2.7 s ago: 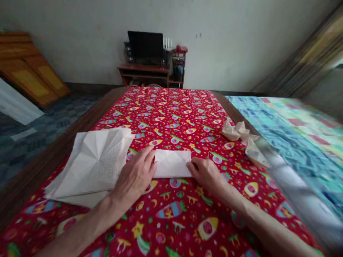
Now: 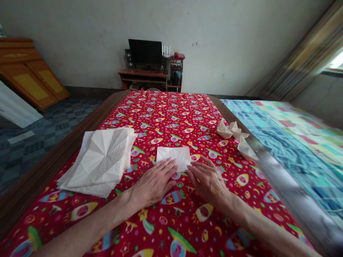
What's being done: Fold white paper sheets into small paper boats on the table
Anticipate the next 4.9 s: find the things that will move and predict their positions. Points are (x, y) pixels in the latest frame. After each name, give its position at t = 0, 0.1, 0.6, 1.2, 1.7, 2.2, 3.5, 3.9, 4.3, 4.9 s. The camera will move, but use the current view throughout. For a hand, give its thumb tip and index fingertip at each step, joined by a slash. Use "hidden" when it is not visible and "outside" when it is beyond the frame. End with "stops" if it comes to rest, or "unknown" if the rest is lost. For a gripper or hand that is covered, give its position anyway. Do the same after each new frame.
left hand: (176, 183)/(179, 168) (178, 180)/(181, 168) (169, 164)/(169, 150) (163, 162)/(167, 154) (170, 172)/(178, 162) (169, 171)/(178, 161) (163, 181)/(174, 171) (154, 180)/(163, 173) (160, 166)/(165, 164) (152, 168)/(166, 163)
right hand: (190, 171)/(185, 171) (185, 166)/(180, 158) (186, 165)/(182, 152) (180, 166)/(178, 157) (187, 151)/(188, 156) (186, 151)/(189, 155) (189, 190)/(185, 171) (186, 178)/(182, 174) (170, 172)/(165, 170) (180, 176)/(172, 176)

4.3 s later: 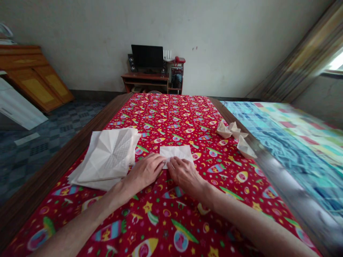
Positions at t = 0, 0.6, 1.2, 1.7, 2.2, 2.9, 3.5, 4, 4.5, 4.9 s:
white folded paper sheet: (176, 157) (174, 163) stops
left hand: (163, 163)/(167, 162) (156, 166)/(169, 161) (164, 173)/(169, 171) (161, 167)/(162, 149) (162, 166)/(167, 154) (175, 176)/(182, 166) (177, 181)/(182, 167) (161, 185)/(170, 172) (158, 174)/(161, 175) (154, 168)/(163, 155)
right hand: (172, 169)/(168, 168) (182, 172)/(174, 172) (189, 173)/(187, 176) (185, 166)/(190, 172) (185, 164)/(190, 171) (185, 164)/(190, 170) (184, 189)/(176, 170) (192, 188)/(183, 171) (193, 171)/(189, 167) (186, 170)/(189, 173)

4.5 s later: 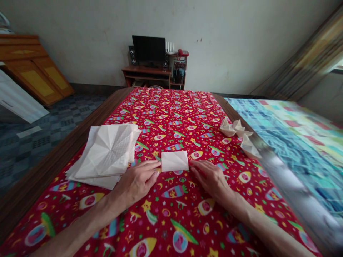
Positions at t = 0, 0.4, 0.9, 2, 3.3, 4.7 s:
white folded paper sheet: (175, 161) (175, 161) (181, 154) (181, 156) (182, 156) (179, 158)
left hand: (157, 173)/(161, 173) (153, 166)/(164, 153) (170, 166)/(182, 150) (174, 165)/(171, 170) (172, 165)/(178, 155) (153, 183)/(169, 173)
right hand: (195, 170)/(190, 165) (187, 169)/(190, 172) (192, 165)/(191, 168) (191, 179)/(187, 174) (192, 177)/(187, 173) (191, 175)/(188, 173)

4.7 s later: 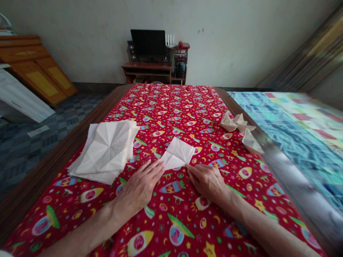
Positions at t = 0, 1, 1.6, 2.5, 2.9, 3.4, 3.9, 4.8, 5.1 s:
white folded paper sheet: (177, 154) (181, 155) (179, 155) (178, 161) (177, 160) (178, 160) (178, 160) (180, 162) (180, 162)
left hand: (151, 178)/(167, 169) (169, 160)/(176, 159) (166, 167)/(177, 163) (161, 174)/(174, 168) (163, 175)/(175, 169) (163, 177)/(175, 170) (164, 179)/(174, 171) (163, 179)/(175, 171) (161, 178)/(175, 170)
right hand: (189, 170)/(187, 168) (194, 161)/(191, 149) (193, 169)/(188, 166) (183, 169)/(188, 176) (184, 168)/(190, 175) (183, 167)/(191, 174) (182, 168)/(189, 169) (192, 197)/(184, 177) (199, 193)/(191, 180)

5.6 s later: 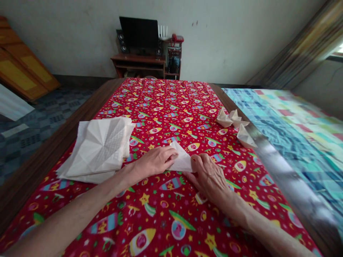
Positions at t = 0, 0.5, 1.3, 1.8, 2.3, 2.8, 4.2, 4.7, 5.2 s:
white folded paper sheet: (180, 159) (178, 159) (178, 159) (177, 160) (173, 155) stops
left hand: (173, 160)/(176, 159) (172, 157)/(181, 142) (172, 156)/(180, 147) (172, 149)/(172, 150) (162, 147)/(165, 146) (164, 145)/(165, 148) (166, 155)/(162, 150) (164, 154)/(161, 154) (156, 162)/(163, 158)
right hand: (186, 171)/(193, 166) (190, 167)/(193, 162) (193, 167)/(195, 167) (191, 162)/(195, 164) (184, 145)/(184, 145) (179, 158)/(179, 158) (181, 153)/(181, 145) (181, 150)/(183, 151) (188, 156)/(182, 156)

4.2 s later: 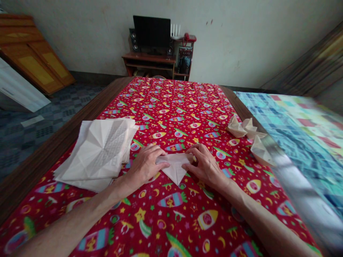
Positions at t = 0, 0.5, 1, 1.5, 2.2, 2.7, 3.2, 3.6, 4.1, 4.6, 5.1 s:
white folded paper sheet: (176, 166) (176, 167) (176, 166) (176, 166) (177, 167) (176, 165) (177, 166) (181, 152) (177, 165) (178, 163) (177, 161)
left hand: (168, 164)/(165, 158) (166, 162)/(163, 163) (156, 172)/(164, 167) (182, 189)/(185, 169) (157, 184)/(165, 169) (167, 164)/(166, 148) (165, 167)/(161, 165) (166, 150)/(170, 153) (162, 170)/(166, 170) (161, 171)/(164, 170) (161, 162)/(158, 167)
right hand: (185, 164)/(185, 155) (186, 160)/(187, 162) (193, 169)/(186, 168) (196, 174)/(183, 166) (195, 183)/(188, 167) (186, 163)/(188, 153) (187, 165)/(187, 146) (196, 153)/(193, 155) (194, 171)/(189, 171) (197, 171)/(193, 172) (194, 163)/(198, 169)

